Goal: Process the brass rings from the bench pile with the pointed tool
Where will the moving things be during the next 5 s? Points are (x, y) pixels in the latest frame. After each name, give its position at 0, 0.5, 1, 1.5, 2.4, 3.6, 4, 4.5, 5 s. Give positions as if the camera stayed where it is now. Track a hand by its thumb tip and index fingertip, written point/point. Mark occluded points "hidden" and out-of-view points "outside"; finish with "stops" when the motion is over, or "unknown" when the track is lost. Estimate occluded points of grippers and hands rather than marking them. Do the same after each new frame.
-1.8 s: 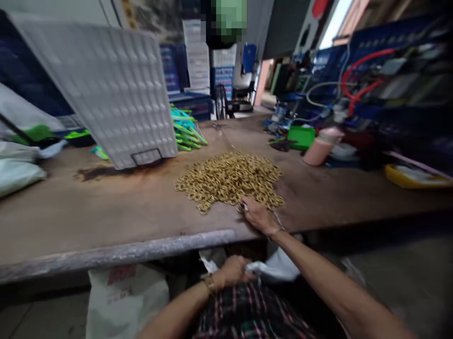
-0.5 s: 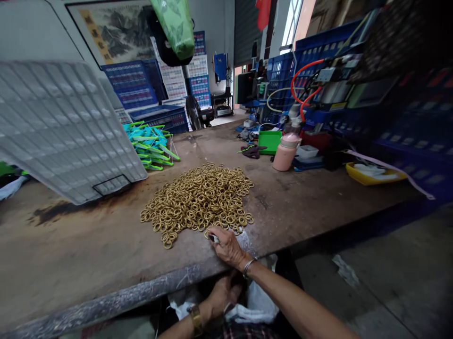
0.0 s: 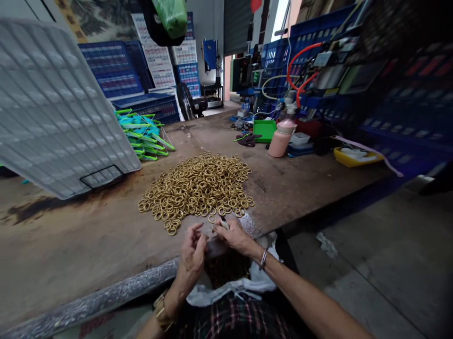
small pointed knife with white handle: (224, 222) (213, 227) (213, 224) (215, 225) (210, 239) (210, 221) (214, 222) stops
brass ring: (214, 229) (204, 237) (204, 232) (206, 235) (204, 234) (194, 238) (191, 251) hidden hidden
brass ring: hidden hidden hidden (211, 217) (211, 217) hidden (209, 225) (201, 235) (201, 234)
left hand: (205, 233)/(204, 226) (203, 239)/(205, 240) (204, 233)/(205, 237) (204, 234)/(207, 237) (202, 236)/(205, 242) (196, 236)/(195, 234) (195, 231)/(195, 234) (200, 234)/(201, 237) (201, 234)/(203, 240)
right hand: (213, 226)/(217, 231) (202, 232)/(208, 238) (204, 226)/(208, 234) (207, 229)/(209, 234) (215, 242)/(208, 241) (213, 224)/(212, 217) (213, 225)/(211, 226) (205, 227)/(209, 235) (203, 225)/(208, 236)

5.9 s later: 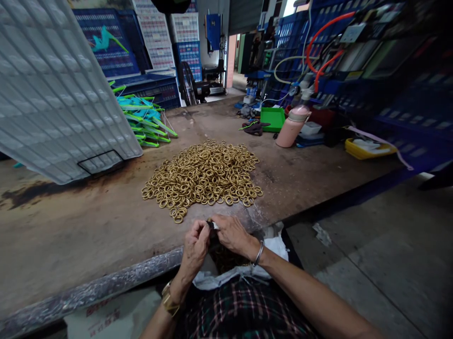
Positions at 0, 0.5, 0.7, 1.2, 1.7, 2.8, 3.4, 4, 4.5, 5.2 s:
small pointed knife with white handle: (214, 225) (210, 209) (209, 208) (215, 224) (218, 216) (213, 224) (219, 210) (215, 196) (219, 203) (214, 207)
brass ring: (209, 223) (204, 229) (199, 232) hidden hidden hidden hidden hidden hidden hidden
brass ring: hidden hidden hidden (207, 219) (210, 218) (207, 222) (214, 226) hidden hidden hidden
handful of brass rings: hidden (204, 244) (198, 242) hidden hidden hidden hidden (196, 237) hidden hidden
left hand: (209, 223)/(208, 233) (205, 223)/(211, 231) (202, 225)/(202, 222) (203, 216)/(206, 224) (209, 221)/(211, 227) (208, 220)/(209, 228) (212, 227)/(213, 236) (199, 221)/(198, 226) (203, 210)/(203, 208) (203, 210)/(208, 216)
right hand: (221, 229)/(212, 227) (216, 213)/(210, 204) (216, 210)/(211, 204) (208, 223)/(206, 224) (209, 215)/(209, 221) (219, 229)/(211, 228) (224, 215)/(220, 212) (220, 198)/(217, 196) (208, 206)/(206, 211) (206, 207)/(209, 215)

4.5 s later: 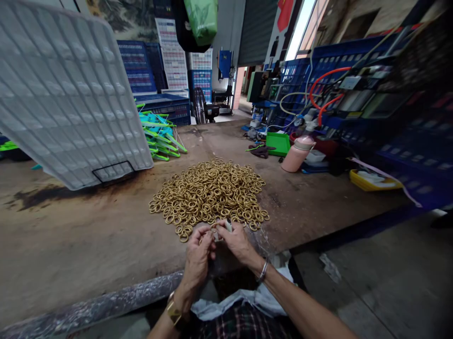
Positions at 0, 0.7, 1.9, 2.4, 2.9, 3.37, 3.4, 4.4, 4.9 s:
small pointed knife with white handle: (228, 225) (222, 228) (223, 227) (218, 220) (225, 222) (225, 225) (224, 225) (220, 238) (217, 239)
brass ring: (214, 226) (214, 235) (213, 245) hidden hidden hidden hidden hidden hidden
brass ring: hidden hidden hidden hidden (218, 228) (216, 235) (215, 236) (213, 236) (212, 237)
handful of brass rings: hidden hidden (208, 271) (199, 257) hidden hidden hidden (205, 257) hidden
left hand: (212, 231)/(211, 228) (212, 231)/(215, 237) (213, 243)/(212, 251) (204, 238)/(204, 238) (208, 233)/(207, 236) (214, 239)/(217, 240) (214, 238)/(216, 240) (210, 237)/(210, 242) (210, 236)/(209, 243)
right hand: (217, 227)/(214, 231) (214, 227)/(216, 236) (228, 232)/(223, 228) (220, 223)/(220, 218) (221, 225)/(221, 227) (216, 230)/(219, 235) (215, 230)/(219, 235) (219, 238)/(214, 241) (223, 242)/(215, 240)

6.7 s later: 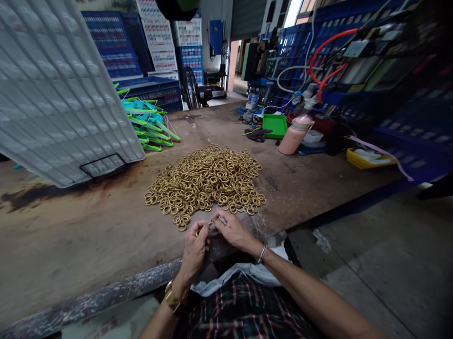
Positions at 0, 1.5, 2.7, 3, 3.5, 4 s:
small pointed knife with white handle: (222, 219) (218, 224) (221, 220) (221, 215) (219, 220) (220, 228)
left hand: (209, 223)/(210, 228) (213, 229)/(212, 239) (209, 221)/(209, 222) (209, 223)/(209, 228) (211, 229)/(211, 235) (212, 227)/(211, 235)
right hand: (214, 218)/(214, 224) (225, 229)/(219, 227) (215, 220)/(215, 227) (211, 220)/(215, 230) (211, 224)/(211, 229) (220, 230)/(215, 231)

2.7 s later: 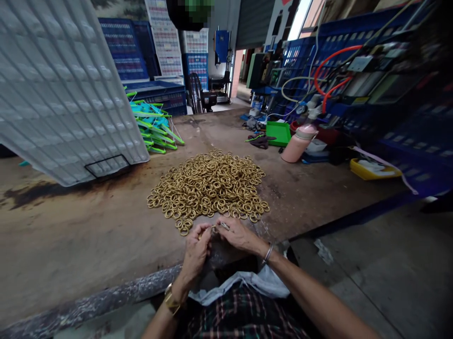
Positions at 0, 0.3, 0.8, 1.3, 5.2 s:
small pointed knife with white handle: (224, 226) (223, 222) (222, 226) (222, 235) (217, 217)
left hand: (212, 227)/(212, 228) (212, 229)/(212, 234) (214, 235)/(213, 242) (215, 233)/(214, 241) (211, 227)/(213, 231)
right hand: (217, 226)/(218, 234) (214, 225)/(218, 236) (214, 230)/(213, 235) (222, 236)/(217, 237) (210, 220)/(211, 231)

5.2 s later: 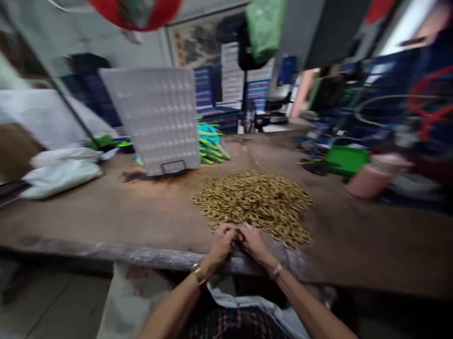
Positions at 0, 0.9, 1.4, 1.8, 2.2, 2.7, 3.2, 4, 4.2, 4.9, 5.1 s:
small pointed knife with white handle: (248, 227) (263, 237) (262, 243) (255, 248) (253, 246) (263, 237) (260, 242) (258, 241) (261, 238) (252, 249) (256, 240)
brass ring: hidden hidden hidden hidden hidden (250, 237) (250, 240) (246, 240) (248, 243) (245, 244) (250, 255)
handful of brass rings: hidden (242, 242) hidden hidden hidden (241, 252) (241, 255) (236, 253) (238, 255) (237, 255) (238, 266)
left hand: (239, 231)/(241, 236) (254, 239)/(253, 245) (251, 238)/(250, 246) (251, 238)/(249, 246) (252, 241)/(250, 250) (248, 236)/(247, 243) (250, 239)/(247, 244) (248, 242)/(245, 242) (249, 244)/(247, 244) (247, 244)/(242, 245) (252, 257)/(248, 259)
right hand: (240, 227)/(240, 237) (255, 235)/(256, 242) (258, 241)/(254, 244) (259, 251)/(252, 247) (261, 250)/(255, 245) (251, 237)/(251, 248) (252, 238)/(246, 237) (248, 240)/(243, 236) (251, 237)/(247, 239) (259, 253)/(250, 247) (263, 250)/(255, 244)

